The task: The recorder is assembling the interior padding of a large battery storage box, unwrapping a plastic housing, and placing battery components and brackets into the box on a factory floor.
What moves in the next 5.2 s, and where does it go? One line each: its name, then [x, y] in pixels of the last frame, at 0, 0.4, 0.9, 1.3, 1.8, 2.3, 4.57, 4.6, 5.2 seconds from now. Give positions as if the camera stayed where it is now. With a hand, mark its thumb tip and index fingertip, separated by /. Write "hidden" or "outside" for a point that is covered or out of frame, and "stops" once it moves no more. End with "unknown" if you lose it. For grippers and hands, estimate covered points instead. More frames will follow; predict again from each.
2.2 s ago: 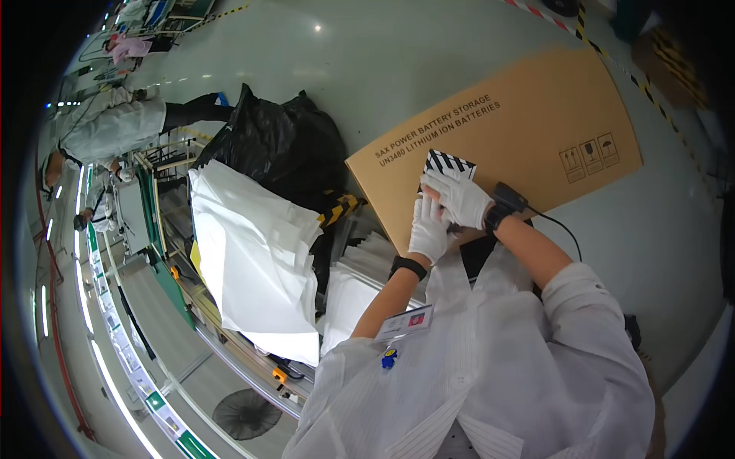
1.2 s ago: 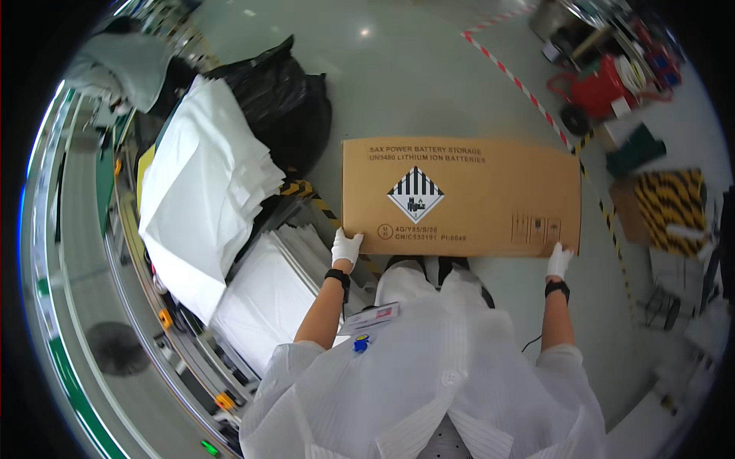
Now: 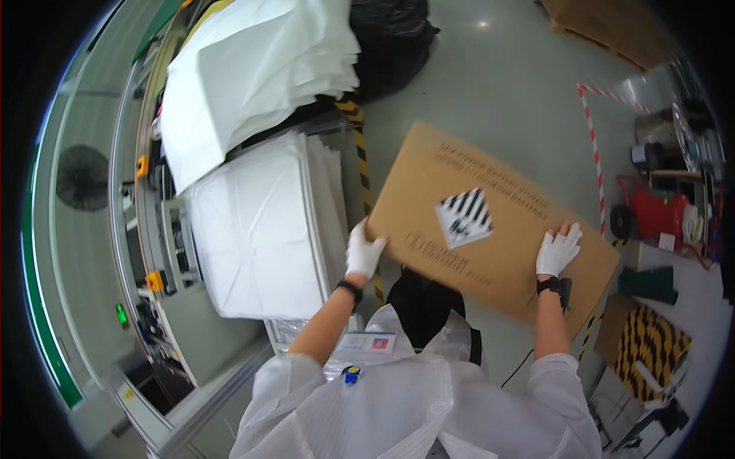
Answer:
printed cardboard box lid: [488, 229] [489, 222] [495, 214] [481, 252] [445, 233] [488, 275] [508, 189] [512, 191] [492, 198]
left hand: [382, 239]/[364, 220] [380, 249]/[365, 235] [395, 326]/[390, 321] [410, 376]/[407, 371] [424, 410]/[422, 408] [383, 357]/[376, 351] [370, 251]/[373, 249] [372, 251]/[376, 251] [361, 262]/[364, 256]
right hand: [550, 234]/[565, 223] [572, 284]/[581, 281] [588, 300]/[594, 298] [460, 273]/[459, 253] [368, 222]/[357, 203] [397, 321]/[389, 310] [557, 296]/[556, 285] [558, 296]/[557, 285] unknown

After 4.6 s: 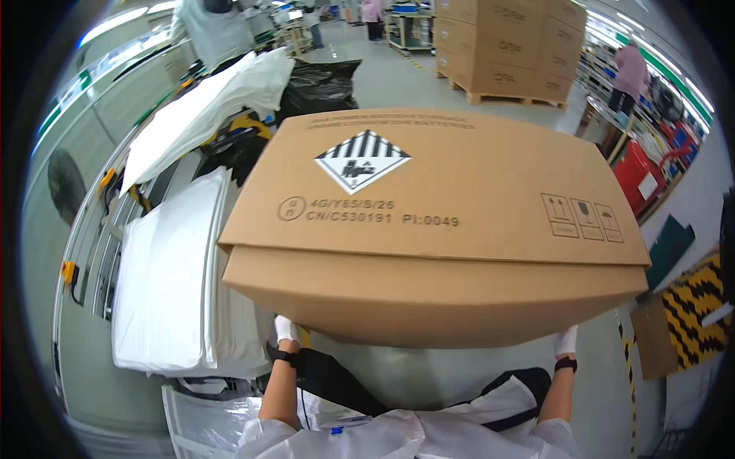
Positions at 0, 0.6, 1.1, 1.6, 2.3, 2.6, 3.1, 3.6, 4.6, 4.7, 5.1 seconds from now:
printed cardboard box lid: [442, 184] [423, 205] [432, 166] [434, 150] [424, 132] [421, 147] [419, 123] [424, 177] [410, 158] stops
foam-lined cardboard box base: [434, 296] [422, 328] [421, 277] [427, 270] [426, 254] [424, 303] [421, 264] [433, 305] [455, 455] outside outside
left hand: [283, 308]/[290, 311] [267, 320]/[274, 317] [273, 285]/[281, 284] [272, 289]/[280, 287] [268, 288]/[275, 287] [260, 293]/[266, 293] [247, 290]/[254, 289] [246, 305]/[257, 307] outside outside outside

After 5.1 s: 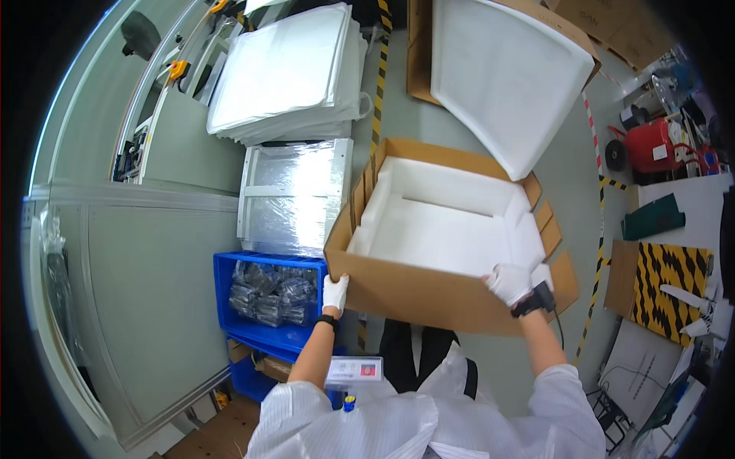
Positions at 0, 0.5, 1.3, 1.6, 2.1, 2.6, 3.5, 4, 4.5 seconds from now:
foam-lined cardboard box base: [446, 235] [450, 261] [452, 262] [449, 264] [446, 277] [451, 295] [454, 288] [445, 315] [452, 312]
left hand: [346, 275]/[339, 274] [364, 316]/[359, 310] [327, 388]/[319, 385] [302, 381]/[291, 379] [294, 366]/[277, 368] [293, 365]/[277, 366] [295, 362]/[280, 363] [298, 355]/[280, 355] [300, 356]/[281, 356]
right hand: [487, 279]/[503, 275] [421, 341]/[433, 343] [462, 348]/[468, 344] [389, 324]/[397, 309] [370, 310]/[376, 294] [378, 384]/[376, 383] [399, 326]/[402, 317] [414, 375]/[413, 369] [412, 353]/[410, 348]

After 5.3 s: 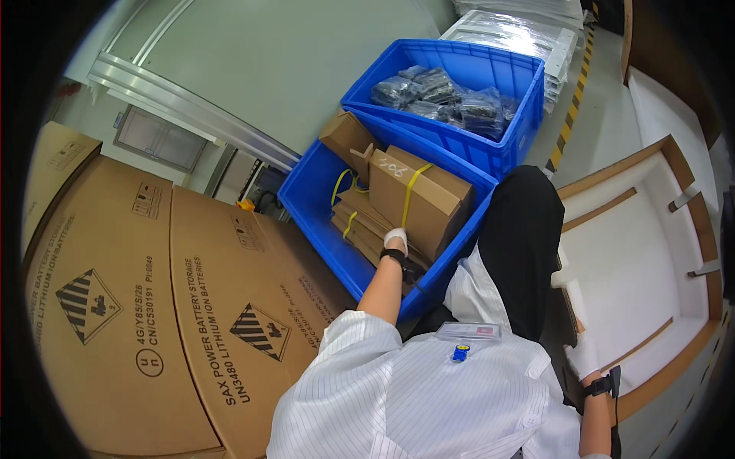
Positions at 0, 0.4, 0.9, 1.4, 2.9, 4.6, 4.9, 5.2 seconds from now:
foam-lined cardboard box base: [632, 273] [627, 274] [625, 276] [637, 286] [649, 285] stops
long cardboard edge protector: hidden hidden [361, 217] [420, 171] [593, 248] [657, 269] [678, 271] [678, 320]
long cardboard edge protector: hidden hidden hidden hidden hidden [654, 266] [668, 258] [649, 223]
left hand: [403, 228]/[401, 232] [399, 238]/[402, 242] [369, 230]/[365, 230] [418, 179]/[420, 179] [368, 350]/[371, 342] [658, 284]/[658, 276] [672, 278]/[674, 266] [661, 221]/[657, 215]
right hand: [568, 347]/[577, 316] [570, 349]/[581, 315] [571, 340]/[576, 331] [589, 339]/[596, 338] [618, 320]/[608, 318] [623, 310]/[631, 294] [651, 313]/[653, 293] [673, 344]/[663, 332]

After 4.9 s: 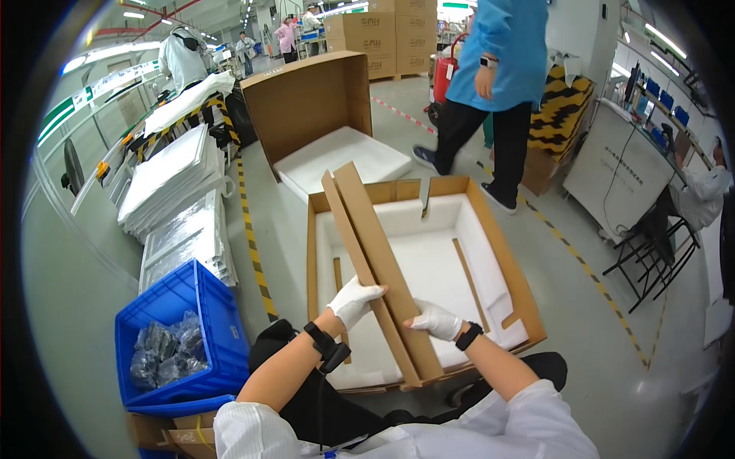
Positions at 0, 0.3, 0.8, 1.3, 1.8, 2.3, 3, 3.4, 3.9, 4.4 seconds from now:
long cardboard edge protector: [388, 270] [449, 265] [472, 280] stops
long cardboard edge protector: [367, 281] [332, 289] [314, 281] [323, 287] [339, 311] [333, 317] [336, 309] [334, 312] [336, 313] [321, 309]
left hand: [384, 286]/[382, 273] [335, 273]/[335, 269] [329, 286]/[324, 274] [337, 287]/[335, 280] [350, 317]/[337, 312] [342, 317]/[330, 306] [342, 325]/[333, 328] [340, 338]/[332, 325] [344, 339]/[340, 326] [367, 345]/[355, 338]
right hand: [404, 320]/[395, 303] [465, 274]/[451, 284] [479, 292]/[481, 279] [479, 297]/[480, 293] [477, 291]/[477, 296] [481, 305]/[481, 294] [479, 306]/[481, 302] [479, 304]/[478, 300] [476, 306]/[476, 297] [467, 293]/[467, 290]

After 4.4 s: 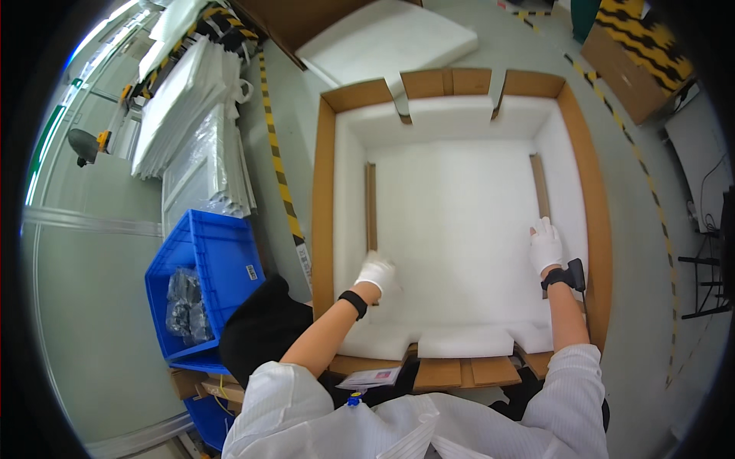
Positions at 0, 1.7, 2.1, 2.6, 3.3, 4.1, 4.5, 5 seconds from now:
long cardboard edge protector: [544, 220] [482, 180] stops
black-and-white diamond hazard label: hidden hidden hidden hidden hidden [636, 27] [207, 443] [238, 437]
left hand: [396, 292]/[384, 279] [221, 403]/[219, 402] [210, 394]/[209, 399] [204, 384]/[198, 382] [190, 381]/[179, 379] [183, 347]/[167, 340] [205, 302]/[193, 295] [192, 385]/[181, 388]
right hand: [534, 235]/[535, 229] [581, 82]/[581, 65] unknown

